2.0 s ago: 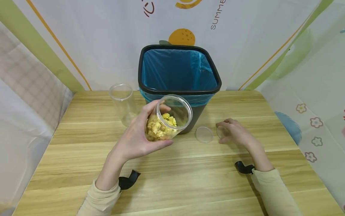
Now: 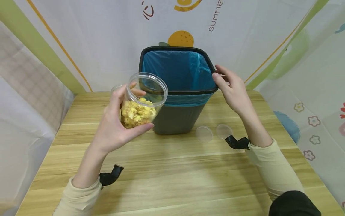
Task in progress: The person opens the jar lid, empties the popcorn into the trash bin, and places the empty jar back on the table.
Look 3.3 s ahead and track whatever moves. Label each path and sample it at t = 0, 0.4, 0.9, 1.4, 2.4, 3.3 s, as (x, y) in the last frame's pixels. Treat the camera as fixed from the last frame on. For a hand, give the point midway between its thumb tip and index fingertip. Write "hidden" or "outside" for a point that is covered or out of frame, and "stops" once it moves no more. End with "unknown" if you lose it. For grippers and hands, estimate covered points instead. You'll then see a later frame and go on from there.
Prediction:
clear plastic jar: (142, 104) (134, 100) (128, 85) (127, 72) (129, 56) (129, 47)
yellow popcorn: (137, 113) (131, 110) (123, 91) (122, 79) (131, 59) (147, 57)
left hand: (141, 106) (134, 102) (128, 81) (129, 68) (140, 54) (145, 50)

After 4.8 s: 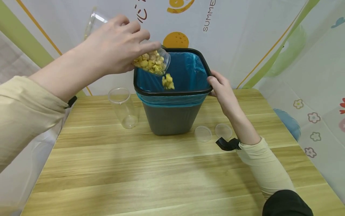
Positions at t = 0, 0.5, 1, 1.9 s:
clear plastic jar: (127, 43) (128, 41) (131, 39) (116, 37)
yellow popcorn: (150, 63) (148, 64) (155, 72) hidden
left hand: (142, 51) (144, 47) (146, 48) (134, 40)

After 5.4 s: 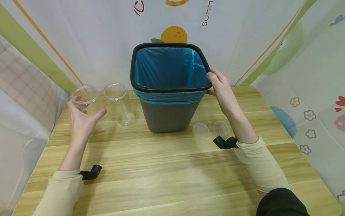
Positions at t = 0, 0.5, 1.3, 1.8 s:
left hand: (89, 102) (89, 104) (78, 97) (85, 92)
right hand: (202, 71) (202, 71) (206, 72) (210, 81)

